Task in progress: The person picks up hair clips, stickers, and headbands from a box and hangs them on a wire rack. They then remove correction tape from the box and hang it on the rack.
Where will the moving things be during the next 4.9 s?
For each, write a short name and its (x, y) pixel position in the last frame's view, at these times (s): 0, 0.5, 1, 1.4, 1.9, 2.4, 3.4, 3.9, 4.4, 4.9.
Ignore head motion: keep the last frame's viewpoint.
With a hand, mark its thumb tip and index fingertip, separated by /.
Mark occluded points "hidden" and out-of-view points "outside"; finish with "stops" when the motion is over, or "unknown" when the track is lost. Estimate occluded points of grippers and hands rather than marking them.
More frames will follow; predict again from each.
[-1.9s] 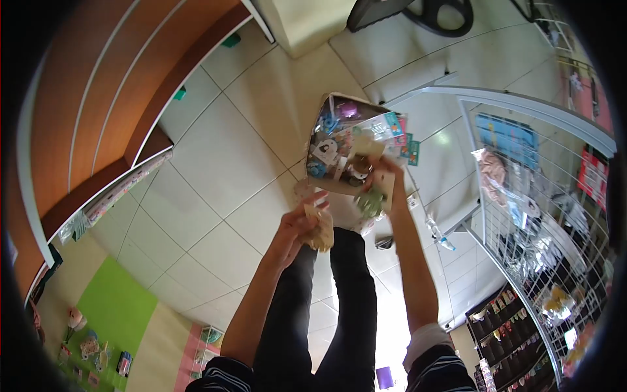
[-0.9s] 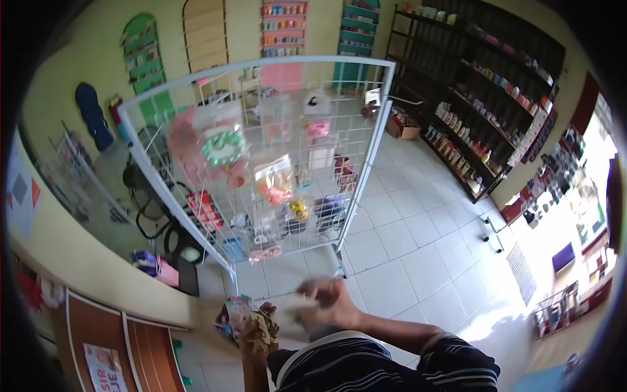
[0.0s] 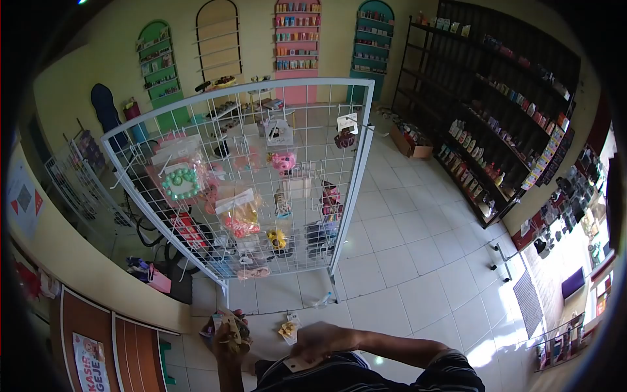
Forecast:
tan claw hair clip on card: (229, 335) (235, 333) (238, 333) (238, 334) (241, 333) (246, 330) (264, 343) (264, 351) stops
brown claw hair clip on card: (302, 359) (355, 245) (393, 156) (387, 155) (353, 133) (349, 139) stops
green claw hair clip on card: (240, 328) (248, 325) (252, 326) (250, 324) (250, 322) (244, 311) (275, 296) (394, 159) (391, 158) (374, 148)
left hand: (222, 323)/(236, 312) (224, 321)/(237, 308) (228, 321)/(242, 311) (229, 322)/(243, 311) (233, 323)/(246, 314) (230, 313)/(242, 296) (250, 324)/(259, 330) (251, 331)/(264, 337) stops
right hand: (304, 355)/(307, 349) (380, 232)/(349, 230) (379, 154)/(399, 139) (372, 153)/(391, 138) (342, 134)/(356, 125) (289, 277)/(295, 256) (293, 278)/(292, 276) (400, 138)/(396, 136) (396, 132)/(390, 133) (377, 129)/(373, 129)

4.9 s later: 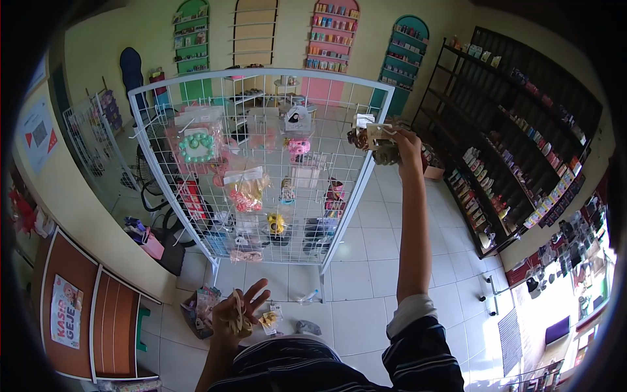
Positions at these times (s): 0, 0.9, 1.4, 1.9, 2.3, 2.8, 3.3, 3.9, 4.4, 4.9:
tan claw hair clip on card: (239, 317) (322, 206) (391, 157) (374, 146) (366, 142) stops
blue toy camera packet: hidden hidden hidden hidden hidden (190, 314) (190, 314) (190, 314) (190, 315) (194, 326)
left hand: (228, 298)/(242, 302) (320, 181)/(326, 189) (387, 132)/(390, 142) (368, 125)/(364, 136) (264, 270)/(264, 261) (207, 352)/(206, 350) (200, 348)/(200, 346) (193, 329)/(189, 327) (186, 328)/(184, 329) (185, 327)/(191, 328)
right hand: (390, 129)/(386, 129) (338, 207)/(346, 185) (409, 153)/(410, 138) (388, 143)/(385, 131) (365, 241)/(370, 237) (226, 326)/(227, 326) (199, 321)/(199, 317) (192, 322)/(192, 322) (192, 318)/(188, 309) (195, 331)/(192, 320)

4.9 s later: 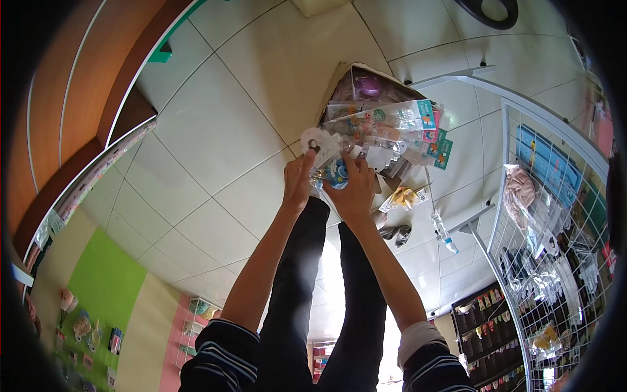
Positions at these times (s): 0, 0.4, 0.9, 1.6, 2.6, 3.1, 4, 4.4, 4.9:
blue toy camera packet: (321, 165) (307, 167) (311, 236) outside outside hidden hidden hidden hidden
blue toy camera packet: (336, 171) (328, 162) (325, 249) hidden outside hidden hidden hidden hidden
purple toy packet: (368, 87) (362, 85) (413, 176) hidden hidden hidden hidden hidden hidden
left hand: (313, 154)/(320, 158) (303, 156)/(303, 163) (297, 245)/(294, 243) outside unknown
right hand: (326, 184)/(347, 150) (356, 89)/(369, 75) (430, 188)/(427, 177) unknown

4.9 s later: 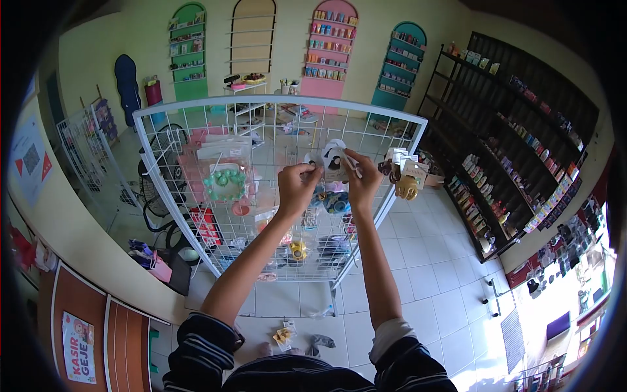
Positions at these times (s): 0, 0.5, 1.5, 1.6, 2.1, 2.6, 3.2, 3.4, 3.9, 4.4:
blue toy camera packet: (315, 188) (308, 183) (337, 191) (333, 186) (335, 179) stops
blue toy camera packet: (336, 190) (331, 177) (335, 148) hidden hidden hidden hidden hidden hidden hidden
pink bead bracelet packet: (220, 350) (220, 350) (220, 350) (220, 350) (220, 350) (220, 350) (220, 350) (220, 350) (217, 348) (204, 346)
left hand: (323, 170)/(317, 172) (311, 168)/(308, 168) (341, 174)/(339, 147) (338, 167)/(338, 142) (332, 162)/(335, 140) (278, 321)/(269, 315) (232, 363)/(227, 364) (229, 375)/(225, 376) (217, 369)/(212, 369) (194, 341)/(194, 341)
right hand: (347, 161)/(347, 151) (346, 159)/(352, 151) (352, 177)/(356, 161) (347, 170)/(351, 156) (341, 164)/(346, 152) (272, 324)/(263, 321) (220, 354)/(226, 353) (235, 354)/(237, 348) (220, 349)/(220, 346) (203, 329)/(207, 335)

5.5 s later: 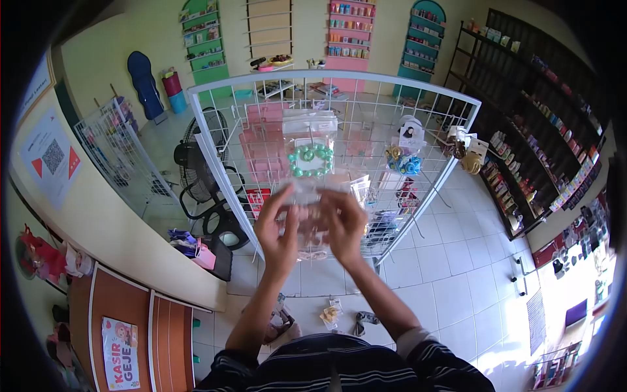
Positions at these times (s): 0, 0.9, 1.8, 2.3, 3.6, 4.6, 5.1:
pink bead bracelet packet: (310, 220) (311, 152) hidden hidden hidden hidden (312, 160)
sticker pack with teal header: hidden hidden hidden (264, 308) (278, 321) (251, 342) (300, 310)
sticker pack with pink header: hidden hidden hidden hidden hidden (235, 317) (284, 310)
stack of sticker packs: hidden hidden hidden (273, 306) (279, 320) (251, 334) (295, 309)
left hand: (295, 207)/(291, 185) (304, 146)/(292, 124) (286, 352)/(274, 345) (274, 354)/(264, 349) (270, 322)/(267, 314) (237, 345)/(248, 336) (294, 320)/(312, 313)
right hand: (325, 201)/(323, 191) (322, 136)/(320, 125) (290, 338)/(287, 333) (263, 300)/(262, 288) (270, 317)/(266, 314) (249, 331)/(249, 320) (304, 340)/(308, 307)

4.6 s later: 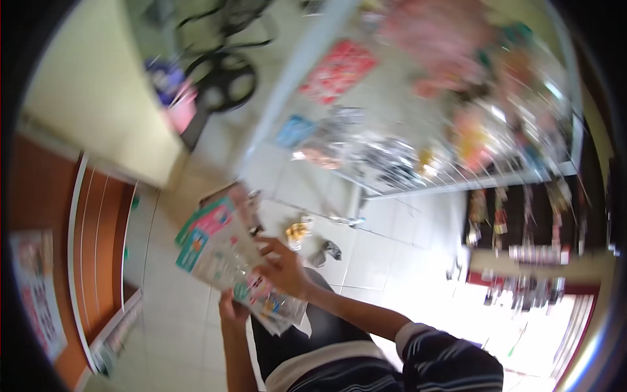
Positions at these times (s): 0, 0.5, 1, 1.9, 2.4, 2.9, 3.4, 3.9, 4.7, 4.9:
sticker pack with teal header: (230, 269) (456, 284) (502, 287) (484, 270) (496, 254) (494, 248) (487, 214) (475, 183) (485, 187) (485, 187)
sticker pack with pink header: (223, 230) (341, 249) (457, 256) (437, 261) (424, 283) (428, 281) (430, 275) (406, 269) (461, 249) (473, 241)
stack of sticker packs: (240, 263) (402, 268) (450, 274) (432, 264) (422, 281) (427, 275) (429, 267) (401, 261) (406, 259) (412, 263)
left hand: (225, 287)/(238, 266) (408, 289)/(405, 273) (459, 293)/(444, 277) (436, 303)/(427, 292) (429, 290)/(421, 285) (433, 286)/(424, 285) (431, 277)/(430, 277) (414, 279)/(402, 273) (415, 274)/(406, 265) (421, 275)/(410, 268)
right hand: (257, 269)/(258, 248) (394, 317)/(428, 272) (479, 285)/(493, 266) (474, 261)/(469, 256) (474, 247)/(487, 236) (472, 240)/(483, 227) (466, 212)/(477, 198) (459, 182)/(467, 172) (470, 238)/(463, 242) (480, 235)/(475, 237)

